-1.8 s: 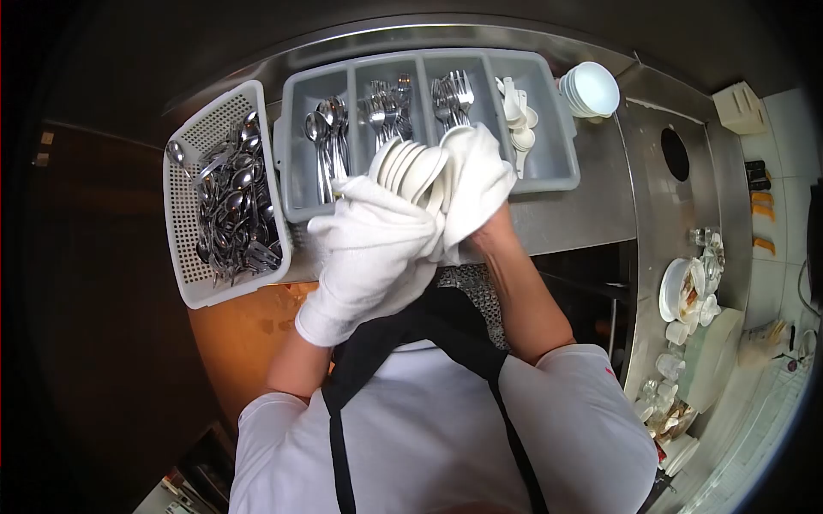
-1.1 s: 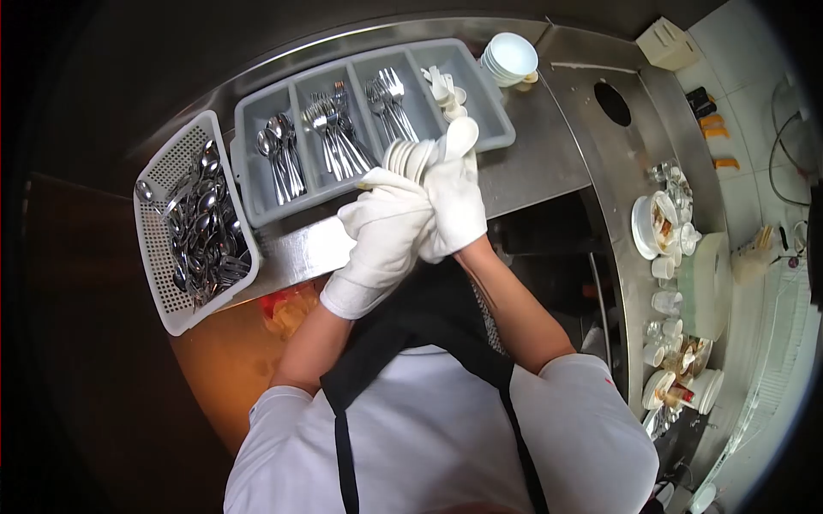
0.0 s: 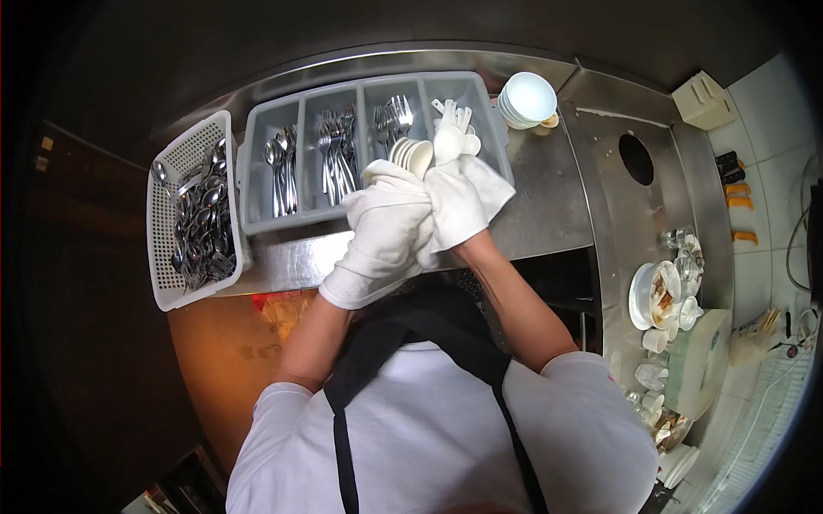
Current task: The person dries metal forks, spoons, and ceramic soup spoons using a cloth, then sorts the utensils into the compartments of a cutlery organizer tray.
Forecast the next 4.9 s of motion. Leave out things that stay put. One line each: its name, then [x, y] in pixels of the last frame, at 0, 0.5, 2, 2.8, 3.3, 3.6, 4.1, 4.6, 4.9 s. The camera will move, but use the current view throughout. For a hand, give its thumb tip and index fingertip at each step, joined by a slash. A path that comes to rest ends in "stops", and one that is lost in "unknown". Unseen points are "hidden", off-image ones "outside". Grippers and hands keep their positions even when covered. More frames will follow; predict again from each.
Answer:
white drying cloth: [424, 216] [421, 214] [438, 227] [400, 224] [416, 226] [417, 221] [411, 225] [417, 217] [412, 224]
bunch of white ceramic soup spoons: [411, 158] [414, 167] [377, 178] [387, 171] [407, 170] [405, 174] [396, 170] stops
left hand: [430, 215]/[427, 221] [428, 223]/[418, 225] [389, 226]/[385, 241] [401, 227]/[401, 227] [376, 207]/[373, 208] [415, 220]/[409, 230] [420, 214]/[425, 219] [432, 214]/[442, 187] [427, 216]/[432, 182]
right hand: [427, 186]/[428, 180] [436, 171]/[437, 170] [443, 200]/[448, 173] [418, 176]/[422, 170] [435, 177]/[428, 181] [426, 182]/[426, 171] [425, 183]/[426, 178] [415, 189]/[428, 169] [412, 192]/[418, 178]

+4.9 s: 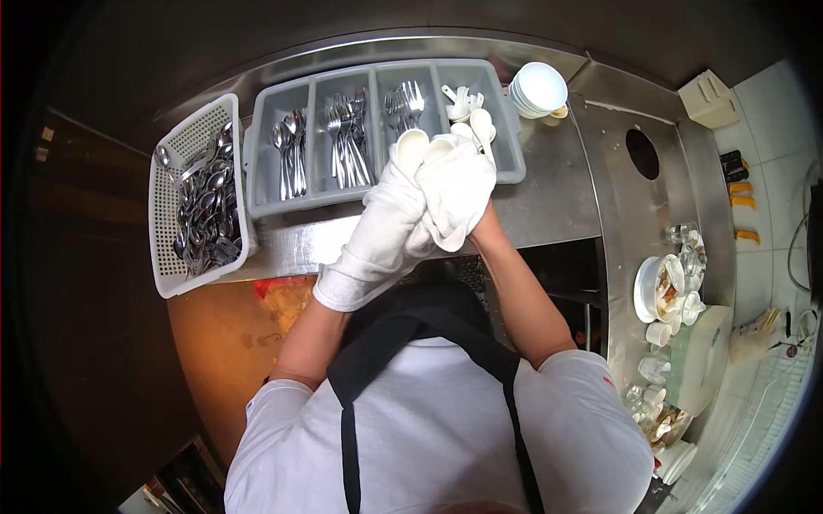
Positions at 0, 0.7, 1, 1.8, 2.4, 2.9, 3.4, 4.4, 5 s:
white drying cloth: [428, 206] [436, 202] [435, 206] [449, 196] [416, 203] [300, 268] [201, 348] [353, 257] [365, 249]
bunch of white ceramic soup spoons: [411, 149] [422, 140] [428, 144] [478, 120] hidden hidden [479, 140] stops
left hand: [445, 197]/[451, 163] [442, 196]/[443, 194] [437, 196]/[433, 189] [462, 133]/[474, 141] [392, 187]/[409, 228] [248, 304]/[250, 266] [201, 319]/[201, 321] [354, 225]/[360, 212] [370, 220]/[369, 206]
right hand: [428, 174]/[434, 160] [448, 151]/[442, 164] [438, 164]/[443, 167] [475, 170]/[475, 165] [452, 105]/[443, 96] [370, 198]/[362, 187] [450, 147]/[469, 148] [545, 95]/[534, 98] [583, 111]/[563, 121]

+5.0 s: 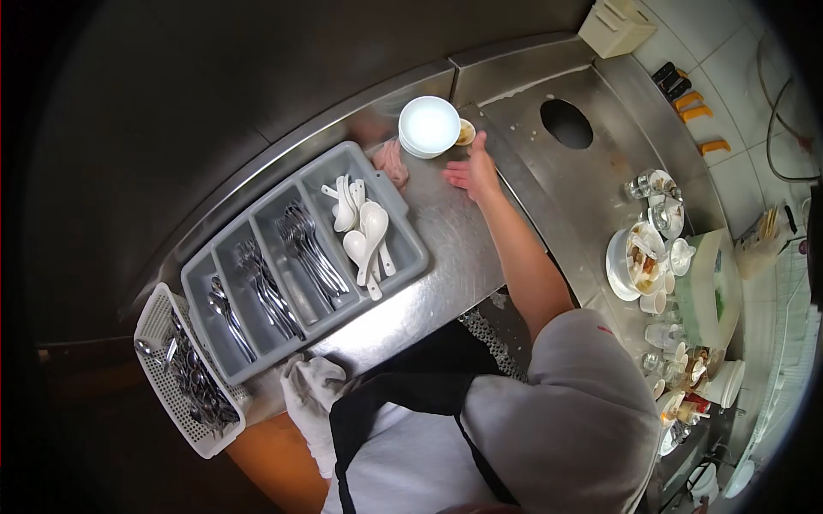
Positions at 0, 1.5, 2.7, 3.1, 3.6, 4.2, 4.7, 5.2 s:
white drying cloth: [315, 398] [537, 447] [590, 452] [426, 484] [339, 490] [358, 417] [319, 415] [289, 471]
small soiled sauce dish: [464, 132] [682, 451] hidden hidden hidden hidden hidden hidden
gray cutlery organizer tray: [291, 262] [291, 262] [291, 262] [291, 262] [291, 262] [291, 262] [292, 269] [331, 242]
left hand: [307, 375]/[302, 359] [553, 438]/[557, 421] [606, 443]/[610, 426] [407, 472]/[428, 466] [338, 468]/[337, 474] [309, 399]/[349, 379] [279, 391]/[290, 377] [249, 466]/[252, 454]
right hand: [472, 133]/[458, 149] [677, 457]/[671, 456] [690, 444]/[680, 433] [542, 419]/[525, 414] [440, 185]/[458, 179] [445, 119]/[436, 131] [408, 247]/[408, 228] [452, 228]/[450, 213]

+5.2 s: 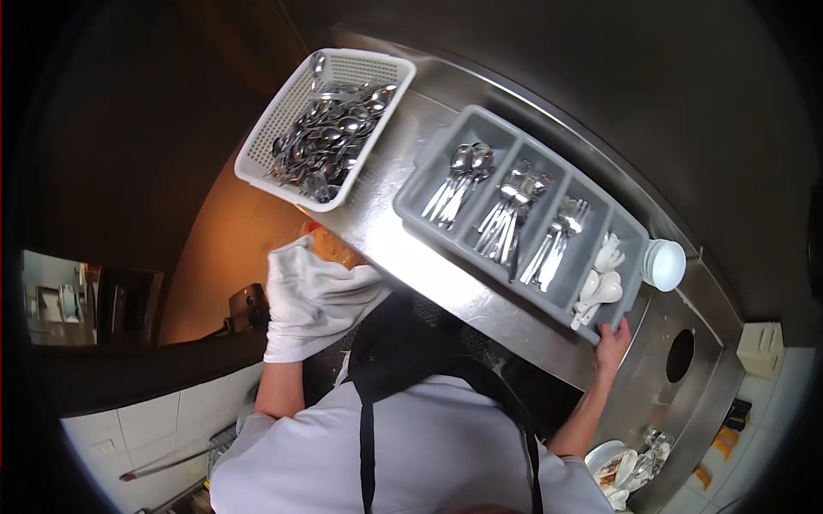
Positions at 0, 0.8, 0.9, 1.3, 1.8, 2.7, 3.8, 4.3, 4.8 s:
white drying cloth: [315, 296] [214, 169] [223, 175] [243, 203] [290, 185] [228, 179] [256, 187] [260, 192] [254, 192]
white perforated cutlery basket: [325, 128] [329, 131] [333, 133] [344, 132] [361, 115] stops
bunch of metal forks and spoons: hidden hidden hidden hidden hidden hidden [405, 124] [413, 116] [421, 88]
left hand: [288, 245]/[309, 244] [224, 138]/[236, 136] [231, 151]/[241, 142] [265, 184]/[279, 179] [320, 182]/[315, 187] [237, 147]/[249, 166] [276, 162]/[285, 179] [281, 167]/[288, 187] [272, 165]/[280, 186]
right hand: [602, 324]/[609, 316] [353, 118]/[396, 112] [359, 113]/[399, 105] [365, 79]/[378, 64] [335, 158]/[348, 161] [377, 133]/[399, 148] [373, 137]/[426, 129] [390, 127]/[432, 120] [401, 95]/[440, 76]

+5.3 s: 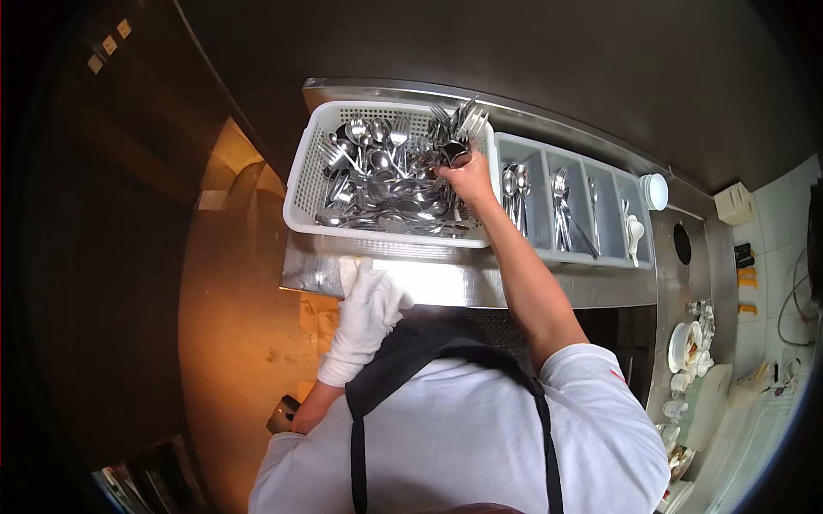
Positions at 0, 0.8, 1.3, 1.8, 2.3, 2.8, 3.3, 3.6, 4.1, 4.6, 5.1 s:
white drying cloth: [368, 308] [366, 306] [359, 267] [401, 309] [418, 314] [413, 302] [412, 299] [417, 315] [405, 331] [396, 343] [417, 356]
bunch of metal forks and spoons: [454, 152] [489, 121] [431, 220] [438, 262] [449, 273] [436, 257] [445, 253] [447, 261] [445, 286] [444, 296] [455, 307]
left hand: [376, 269]/[394, 286] [377, 276]/[385, 266] [402, 251]/[399, 238] [443, 315]/[448, 310] [452, 278]/[474, 290] [455, 276]/[456, 253] [441, 278]/[440, 269] [449, 326]/[457, 324] [442, 275]/[455, 277] [426, 354]/[434, 355] [458, 366]/[472, 347]
right hand: [439, 168]/[453, 154] [457, 125]/[463, 119] [408, 225]/[413, 198] [434, 299]/[443, 244] [485, 255]/[448, 215] [461, 244]/[464, 214] [450, 251]/[478, 203] [461, 255]/[496, 213] [469, 264]/[470, 244] [446, 290]/[479, 254] [493, 316]/[509, 253]

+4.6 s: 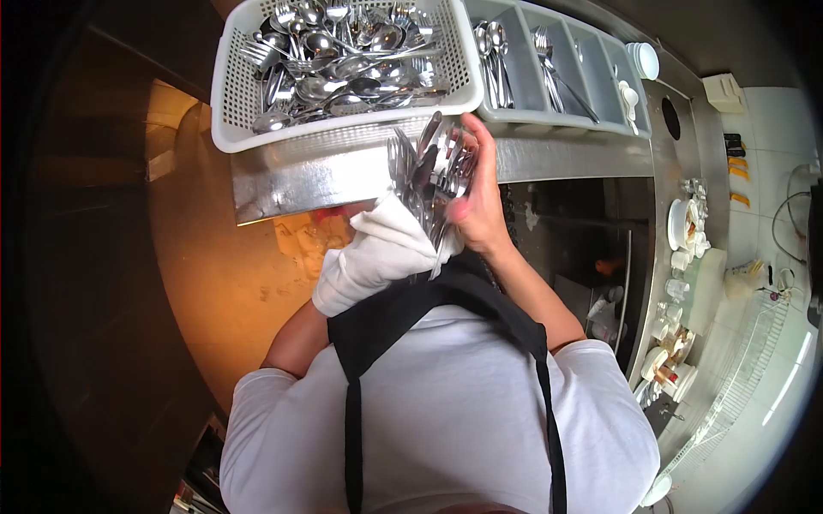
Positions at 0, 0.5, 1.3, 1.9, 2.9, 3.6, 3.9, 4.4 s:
white drying cloth: [383, 251] [414, 265] [565, 237] [600, 246] [512, 168] [538, 143] [555, 147] [561, 155]
bunch of metal forks and spoons: [431, 180] [448, 192] [699, 212] [557, 190] [524, 118] [537, 109] [533, 109] [548, 119]
left hand: [422, 255]/[433, 255] [467, 266]/[479, 239] [602, 249]/[656, 289] [554, 240]/[557, 234] [543, 166]/[544, 163] [533, 131]/[527, 153] [552, 159]/[554, 171] [563, 163]/[568, 161]
right hand: [434, 171]/[469, 119] [510, 197]/[508, 114] [586, 252]/[579, 230] [636, 187]/[616, 178] [545, 107]/[533, 98] [552, 99]/[547, 87] [587, 83]/[581, 73] [584, 106]/[565, 106]

